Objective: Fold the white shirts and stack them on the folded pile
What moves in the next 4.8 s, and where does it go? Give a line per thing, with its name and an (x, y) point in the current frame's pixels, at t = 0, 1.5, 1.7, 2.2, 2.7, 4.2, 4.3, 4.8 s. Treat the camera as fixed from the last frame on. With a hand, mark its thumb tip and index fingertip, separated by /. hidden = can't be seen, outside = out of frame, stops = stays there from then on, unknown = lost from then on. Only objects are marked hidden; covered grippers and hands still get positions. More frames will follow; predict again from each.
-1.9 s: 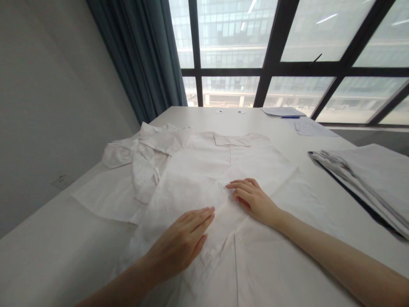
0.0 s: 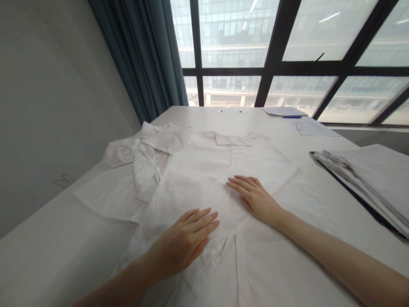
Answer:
left hand: (204, 235)/(222, 226) (206, 245)/(222, 221) (207, 252)/(223, 225) (207, 263)/(226, 233) (207, 268)/(226, 233) (211, 264)/(226, 233) (211, 264)/(226, 234) (216, 269)/(217, 247)
right hand: (241, 194)/(225, 186) (239, 196)/(226, 189) (234, 198)/(225, 187) (244, 166)/(241, 158) (255, 151)/(256, 145) (269, 159)/(267, 153) (279, 156)/(279, 151) (246, 187)/(238, 179)

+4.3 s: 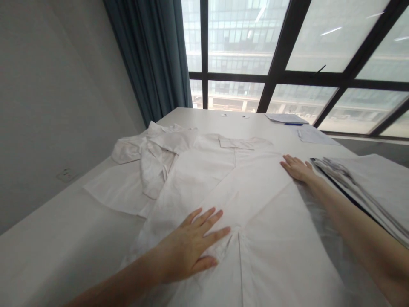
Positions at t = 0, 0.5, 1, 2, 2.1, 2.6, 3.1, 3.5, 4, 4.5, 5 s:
left hand: (215, 260)/(230, 231) (220, 264)/(222, 244) (207, 285)/(216, 252) (203, 266)/(198, 259) (197, 286)/(198, 260) (190, 280)/(202, 258) (185, 272)/(205, 263) (193, 273)/(202, 262) (186, 258)/(211, 249) (185, 233)/(207, 238) (195, 257)/(205, 247)
right hand: (281, 161)/(281, 156) (249, 189)/(241, 181) (251, 187)/(246, 186) (253, 186)/(246, 186) stops

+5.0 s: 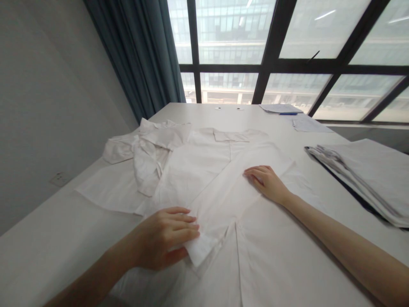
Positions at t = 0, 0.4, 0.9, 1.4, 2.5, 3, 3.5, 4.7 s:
left hand: (192, 249)/(202, 239) (205, 241)/(218, 228) (202, 248)/(224, 229) (202, 250)/(223, 230) (201, 254)/(223, 229) (203, 253)/(223, 230) (189, 212)/(198, 202) (187, 203)/(191, 197)
right hand: (250, 177)/(243, 176) (244, 185)/(233, 177) (240, 177)/(229, 170) (251, 150)/(249, 144) (244, 152)/(239, 148) (250, 166)/(245, 157) (258, 175)/(252, 166) (241, 222)/(234, 220)

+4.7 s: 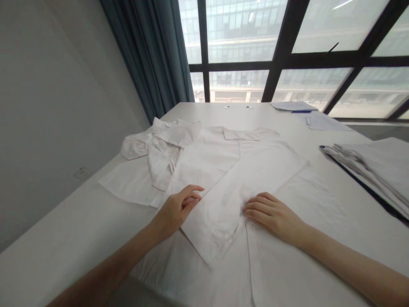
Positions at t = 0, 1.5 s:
left hand: (198, 198)/(202, 192) (212, 253)/(231, 229)
right hand: (252, 219)/(244, 217) (253, 208)/(243, 193)

